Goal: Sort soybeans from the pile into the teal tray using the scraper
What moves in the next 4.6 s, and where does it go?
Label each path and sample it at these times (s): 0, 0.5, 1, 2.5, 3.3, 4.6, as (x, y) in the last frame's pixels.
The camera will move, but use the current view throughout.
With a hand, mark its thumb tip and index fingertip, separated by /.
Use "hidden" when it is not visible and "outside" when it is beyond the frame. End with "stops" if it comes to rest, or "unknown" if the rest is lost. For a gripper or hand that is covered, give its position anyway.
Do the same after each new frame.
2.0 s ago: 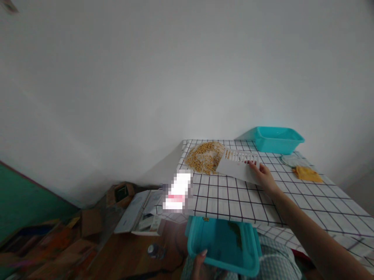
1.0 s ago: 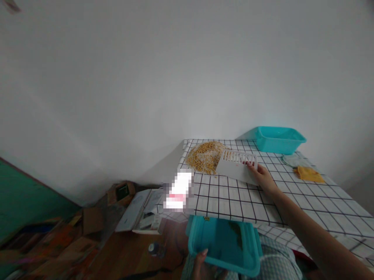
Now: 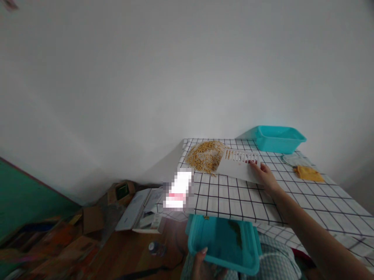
white slotted plastic scraper: (239, 166) (236, 168) (238, 166) (229, 176) (236, 166) (232, 170)
teal tray with latch handles: (224, 243) (224, 244) (222, 245) (217, 240) stops
left hand: (205, 246)/(210, 244) (204, 247)/(209, 246) (201, 251)/(206, 249) (199, 246)/(201, 244) (200, 245)/(203, 242) (200, 245)/(203, 241)
right hand: (251, 162)/(247, 164) (248, 164)/(243, 164) (250, 163)/(246, 164) (241, 172)/(237, 175) (249, 164)/(243, 165) (244, 168)/(238, 164)

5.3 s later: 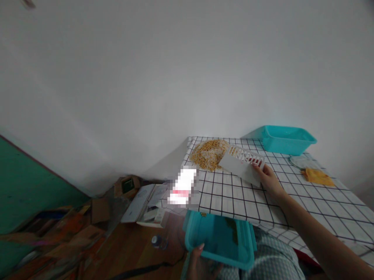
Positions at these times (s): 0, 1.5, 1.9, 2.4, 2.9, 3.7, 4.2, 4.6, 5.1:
white slotted plastic scraper: (242, 166) (243, 166) (242, 167) (240, 167) (237, 167) (235, 170) (231, 172) (228, 188) (230, 188)
right hand: (254, 164)/(250, 162) (255, 165)/(250, 163) (254, 165)/(250, 163) (252, 166)/(248, 164) (250, 167)/(244, 162) (249, 168)/(242, 164) (244, 170)/(237, 167) (241, 182)/(233, 181) (242, 181)/(235, 181)

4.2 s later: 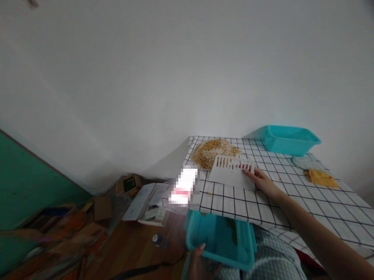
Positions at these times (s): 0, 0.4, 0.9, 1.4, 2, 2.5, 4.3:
white slotted plastic scraper: (233, 172) (230, 188) (231, 188) (248, 164) (246, 165) (244, 166) (243, 168)
right hand: (246, 170)/(239, 167) (243, 182)/(234, 182) (244, 181)/(236, 181) (260, 163)/(257, 160) (259, 163)/(256, 159) (258, 164)/(255, 159) (256, 165)/(252, 161)

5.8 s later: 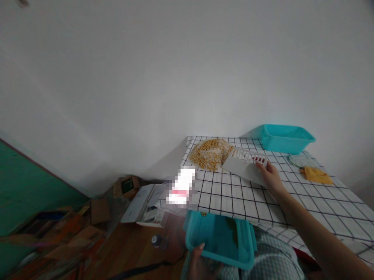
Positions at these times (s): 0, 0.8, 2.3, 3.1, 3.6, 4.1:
white slotted plastic scraper: (245, 166) (243, 165) (240, 168) (238, 169) (233, 174) (233, 188)
right hand: (258, 163)/(255, 160) (256, 163)/(252, 161) (254, 164)/(250, 162) (252, 165)/(247, 161) (248, 170)/(240, 167) (244, 189)/(235, 187)

